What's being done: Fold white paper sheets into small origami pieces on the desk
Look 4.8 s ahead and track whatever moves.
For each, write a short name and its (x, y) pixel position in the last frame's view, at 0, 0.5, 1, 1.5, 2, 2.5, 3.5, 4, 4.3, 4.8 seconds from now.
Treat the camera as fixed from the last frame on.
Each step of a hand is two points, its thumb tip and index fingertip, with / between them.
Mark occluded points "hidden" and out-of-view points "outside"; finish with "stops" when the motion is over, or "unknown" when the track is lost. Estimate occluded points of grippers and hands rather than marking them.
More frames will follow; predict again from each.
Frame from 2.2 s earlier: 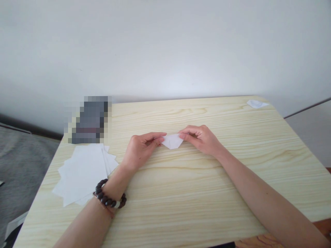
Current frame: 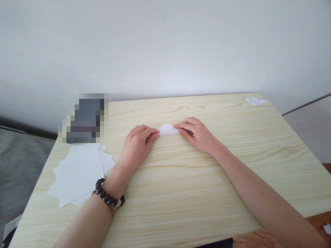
folded white paper: (168, 130) (168, 132) (167, 131) (168, 130) (168, 131) (168, 132) (171, 138) (171, 138) (170, 138) (173, 139)
left hand: (158, 134)/(159, 133) (158, 133)/(160, 133) (157, 134)/(163, 133) (152, 133)/(160, 134) (162, 136)/(164, 132) (165, 140)/(165, 134) (167, 138)/(167, 138) (166, 137)/(163, 139) (167, 139)/(167, 138) (167, 140)/(160, 146)
right hand: (180, 130)/(173, 128) (181, 131)/(173, 130) (182, 132)/(172, 133) (187, 131)/(176, 136) (176, 136)/(174, 133) (177, 136)/(174, 135) (176, 137)/(174, 138) (177, 138)/(175, 136) (175, 139)/(174, 140) (178, 136)/(181, 139)

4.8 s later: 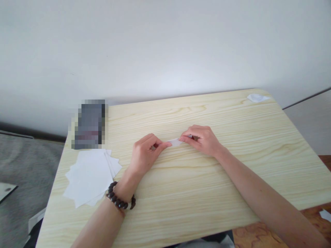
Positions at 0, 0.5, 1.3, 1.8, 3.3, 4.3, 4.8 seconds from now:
folded white paper: (175, 142) (173, 141) (173, 144) (175, 149) (174, 140) (171, 138) (171, 137)
left hand: (169, 143)/(162, 149) (168, 143)/(169, 139) (170, 146)/(160, 152) (166, 144)/(154, 159) (162, 142)/(169, 141) (164, 141)/(162, 139) (163, 140)/(163, 139)
right hand: (180, 139)/(183, 141) (179, 139)/(179, 141) (180, 142)/(177, 144) (180, 142)/(186, 149) (183, 138)/(179, 136) (184, 137)/(177, 133) (182, 137)/(179, 137)

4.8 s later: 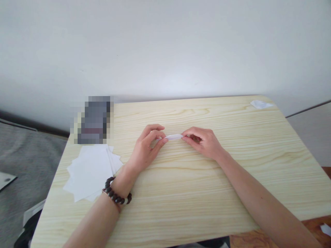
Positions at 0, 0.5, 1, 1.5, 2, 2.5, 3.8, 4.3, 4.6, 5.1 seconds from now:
left hand: (166, 139)/(166, 139) (165, 138)/(165, 139) (169, 140)/(168, 139) (165, 140)/(172, 137) (167, 143)/(174, 140) (169, 141)/(169, 138) (169, 142)/(171, 136) (170, 144)/(172, 137) (165, 138)/(164, 132) (167, 141)/(170, 138)

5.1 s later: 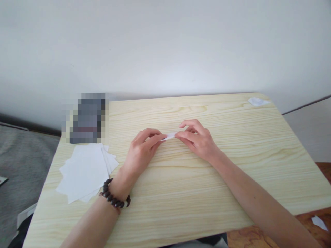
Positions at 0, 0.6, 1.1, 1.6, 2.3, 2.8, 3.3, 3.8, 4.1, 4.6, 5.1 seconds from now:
folded white paper: (169, 136) (168, 138) (166, 136) (168, 139) (162, 145) (159, 146) (156, 148) (159, 148) stops
left hand: (164, 140)/(167, 137) (164, 139)/(167, 134) (157, 138)/(157, 137) (164, 141)/(170, 138) (170, 147)/(169, 147) (169, 145)/(170, 146) (169, 147)/(168, 152) (170, 147)/(170, 149) (170, 148)/(170, 150) stops
right hand: (180, 137)/(176, 138) (180, 139)/(175, 139) (181, 137)/(176, 137) (179, 139)/(175, 139) (175, 143)/(174, 136) (175, 146)/(173, 145) (175, 152)/(170, 154) (174, 149)/(175, 151) (175, 151)/(177, 154) (177, 150)/(175, 153) (177, 152)/(178, 155)

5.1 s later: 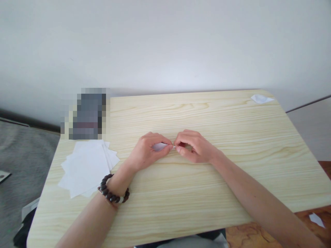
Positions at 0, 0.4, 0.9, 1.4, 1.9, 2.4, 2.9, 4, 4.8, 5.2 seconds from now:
folded white paper: (160, 146) (169, 133) (169, 133) (173, 135) (174, 136) (173, 135) (175, 134) (179, 141) stops
left hand: (172, 146)/(172, 149) (168, 139)/(165, 129) (165, 137)/(160, 133) (165, 137)/(159, 134) (166, 136)/(165, 135) (166, 137)/(162, 133) (166, 138)/(167, 139) (172, 147)/(174, 146) (170, 145)/(173, 146) (168, 145)/(172, 146)
right hand: (178, 149)/(179, 152) (187, 134)/(190, 140) (181, 138)/(180, 138) (180, 141)/(178, 140) (179, 141)/(176, 140) (180, 139)/(177, 139) (181, 137)/(179, 136) (185, 140)/(183, 140) (184, 141)/(181, 141) (183, 139)/(181, 139)

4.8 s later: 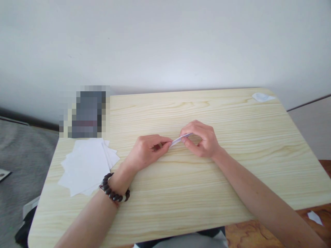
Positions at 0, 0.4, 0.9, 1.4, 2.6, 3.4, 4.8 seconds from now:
folded white paper: (179, 139) (179, 138) (181, 135) (181, 135) (176, 136) (173, 125) (170, 135)
left hand: (170, 144)/(173, 144) (169, 143)/(172, 145) (169, 143)/(172, 141) (171, 141)/(173, 142) (164, 137)/(166, 138) (163, 132)/(161, 134) (167, 138)/(165, 149)
right hand: (184, 139)/(182, 139) (183, 138)/(181, 138) (185, 135)/(183, 135) (184, 138)/(182, 136) (181, 139)/(178, 138) (188, 123)/(181, 127) (181, 132)/(181, 140)

